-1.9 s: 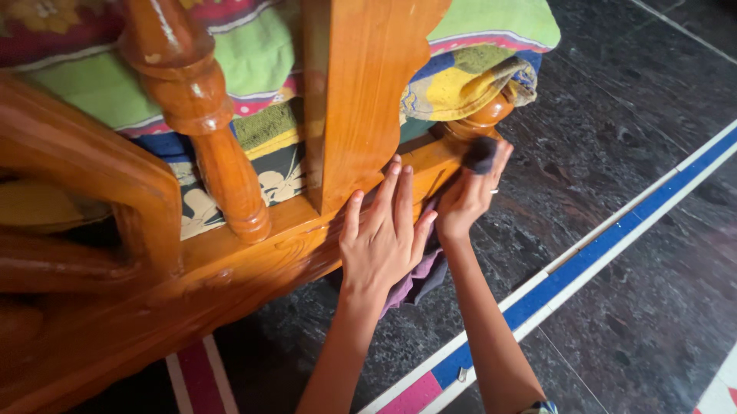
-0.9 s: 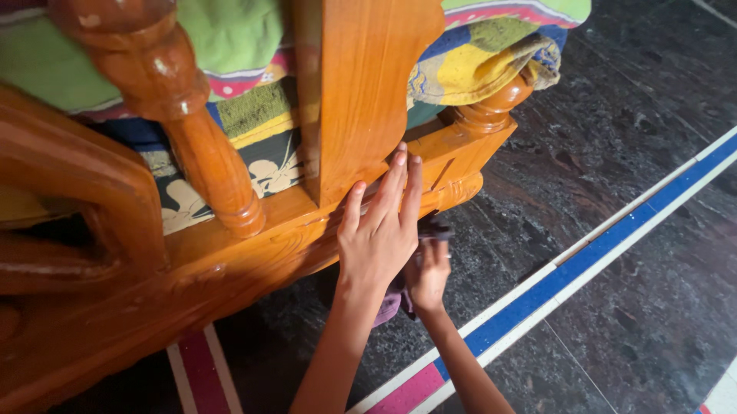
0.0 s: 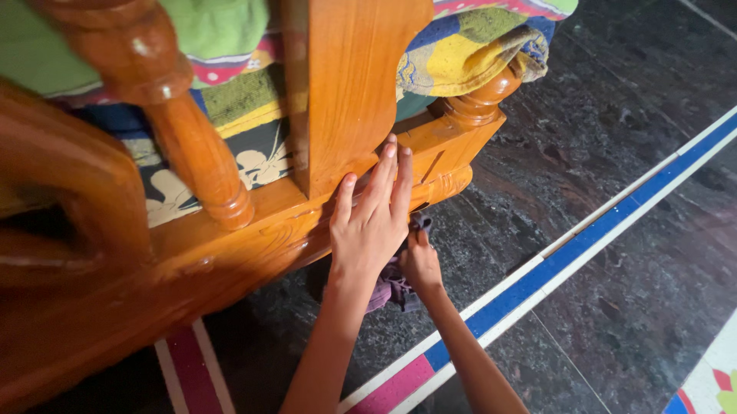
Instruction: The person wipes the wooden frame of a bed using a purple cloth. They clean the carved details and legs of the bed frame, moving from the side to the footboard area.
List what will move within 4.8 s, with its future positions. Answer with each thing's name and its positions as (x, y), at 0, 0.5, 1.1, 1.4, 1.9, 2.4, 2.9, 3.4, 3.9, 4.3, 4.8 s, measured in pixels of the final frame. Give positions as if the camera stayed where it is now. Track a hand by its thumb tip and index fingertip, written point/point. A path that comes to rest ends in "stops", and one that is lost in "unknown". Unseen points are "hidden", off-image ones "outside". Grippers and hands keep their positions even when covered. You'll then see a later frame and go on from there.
purple checked cloth: (391, 290) (439, 262) (436, 208) (439, 231) (452, 229) (422, 250) (546, 113) (518, 76) (549, 51) (604, 44) (583, 63)
left hand: (397, 182)/(400, 150) (382, 190)/(390, 152) (386, 192)/(390, 155) (440, 166)/(434, 140) outside outside outside outside outside outside outside
right hand: (408, 250)/(407, 236) (510, 191)/(514, 159) (423, 128)/(412, 115) (413, 128)/(410, 108) (411, 136)/(416, 131) (415, 202)/(418, 196) outside outside outside outside outside

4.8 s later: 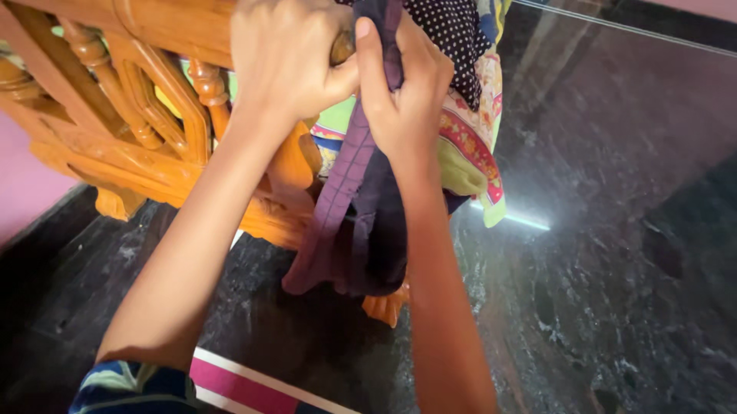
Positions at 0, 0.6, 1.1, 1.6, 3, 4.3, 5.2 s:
purple checked cloth: (357, 201) (320, 180) (312, 151) (380, 104) (386, 248) (379, 251) (410, 361)
left hand: (357, 51)/(334, 48) (352, 57)/(309, 43) (353, 58)/(310, 46) (349, 72)/(322, 36) unknown
right hand: (365, 30)/(371, 16) (354, 41)/(360, 30) (358, 37)/(357, 41) (360, 45)/(374, 33) (387, 85)/(387, 50) (373, 82)/(379, 48) (379, 298)/(374, 282)

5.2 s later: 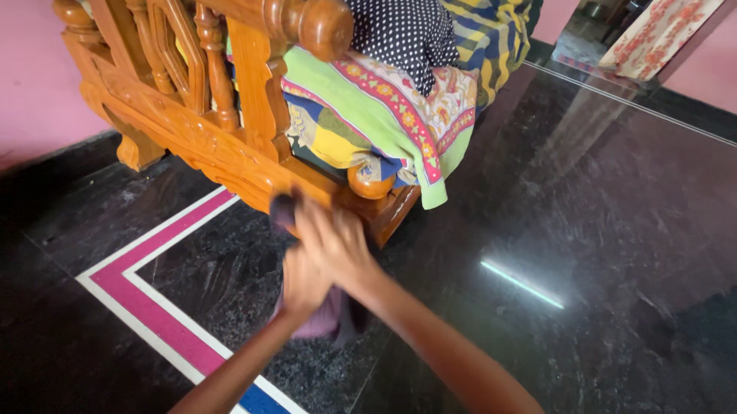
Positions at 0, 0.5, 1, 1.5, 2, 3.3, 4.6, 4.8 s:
purple checked cloth: (328, 305) (313, 329) (340, 283) (315, 238) (346, 231) (343, 227) (356, 220) (359, 225)
left hand: (336, 260)/(325, 249) (324, 298)/(313, 292) (303, 257)/(294, 260) (363, 210)/(346, 189) (370, 189)/(345, 148) (340, 170)/(335, 151) (341, 176)/(335, 151) (346, 184)/(338, 158)
right hand: (309, 221)/(306, 200) (364, 255)/(371, 268) (401, 243)/(407, 271) (372, 223)/(377, 230) (385, 194)/(389, 197) (354, 183)/(381, 197) (393, 178)/(400, 196) (388, 181)/(395, 195)

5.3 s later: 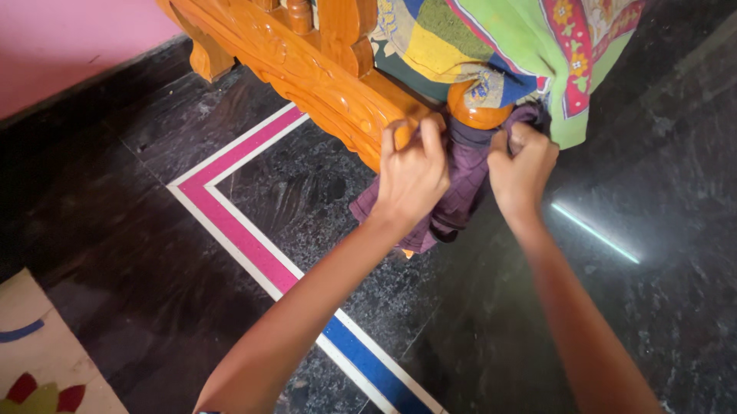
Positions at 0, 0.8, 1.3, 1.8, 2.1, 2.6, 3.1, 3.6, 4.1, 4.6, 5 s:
purple checked cloth: (455, 190) (403, 199) (436, 196) (441, 190) (445, 190) (435, 203) (442, 192) (408, 194) (425, 191) (395, 193) (389, 191)
left hand: (435, 146)/(438, 122) (464, 159)/(463, 112) (429, 132)/(428, 84) (434, 128)/(432, 78) (433, 151)/(438, 103) (447, 163)/(437, 107) (443, 195)/(431, 132) (423, 202)/(436, 135) (440, 192)/(425, 111) (454, 208)/(441, 137) (471, 215)/(435, 145)
right hand: (502, 131)/(512, 153) (455, 157)/(472, 155) (490, 143)/(489, 138) (488, 145)/(488, 140) (481, 157)/(489, 150) (465, 181)/(484, 142) (451, 201)/(475, 155) (435, 211)/(445, 201) (436, 195)/(439, 203) (440, 193)/(456, 192) (438, 192)/(453, 196)

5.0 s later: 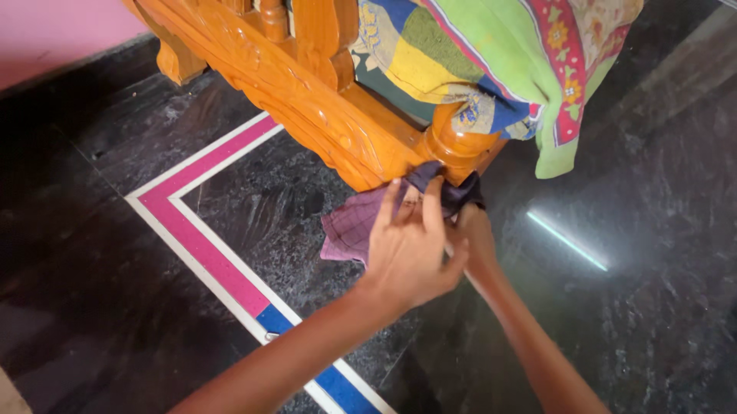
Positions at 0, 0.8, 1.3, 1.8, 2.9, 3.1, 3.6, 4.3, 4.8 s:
purple checked cloth: (380, 213) (409, 221) (403, 204) (413, 224) (399, 217) (409, 226) (389, 212) (364, 229) (394, 225)
left hand: (468, 244)/(431, 171) (470, 178)/(417, 99) (460, 178)/(419, 114) (436, 174)/(402, 111) (427, 217)/(423, 156) (441, 212)/(416, 150) (425, 174)/(396, 109) (367, 155)/(349, 120) (401, 155)/(387, 104)
right hand: (431, 213)/(446, 217) (442, 187)/(461, 185) (447, 181)/(465, 196) (428, 198)/(451, 173) (427, 207)/(435, 169) (419, 193)/(426, 162) (401, 161)/(416, 128) (377, 198)/(376, 178) (435, 152)/(441, 116)

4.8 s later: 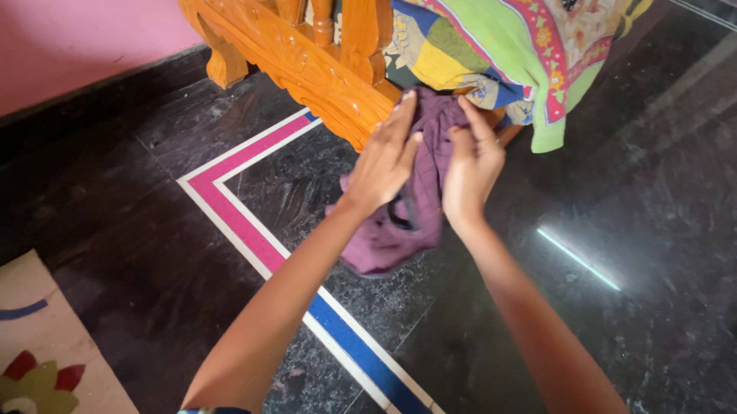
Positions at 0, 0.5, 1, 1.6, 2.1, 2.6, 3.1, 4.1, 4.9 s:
purple checked cloth: (409, 195) (391, 171) (382, 176) (390, 186) (413, 222) (411, 219) (378, 208) (371, 200) (449, 182)
left hand: (417, 137)/(407, 95) (399, 127)/(408, 96) (383, 115)/(391, 94) (384, 165)/(385, 142) (406, 204)/(403, 179) (406, 213)/(404, 181) (373, 183)/(371, 154) (361, 182)/(362, 158) (460, 172)/(465, 136)
right hand: (445, 133)/(451, 104) (400, 135)/(412, 100) (388, 129)/(397, 94) (396, 183)/(389, 147) (419, 208)/(411, 182) (410, 208)/(404, 188) (372, 181)/(369, 161) (377, 194)/(364, 159) (464, 174)/(475, 152)

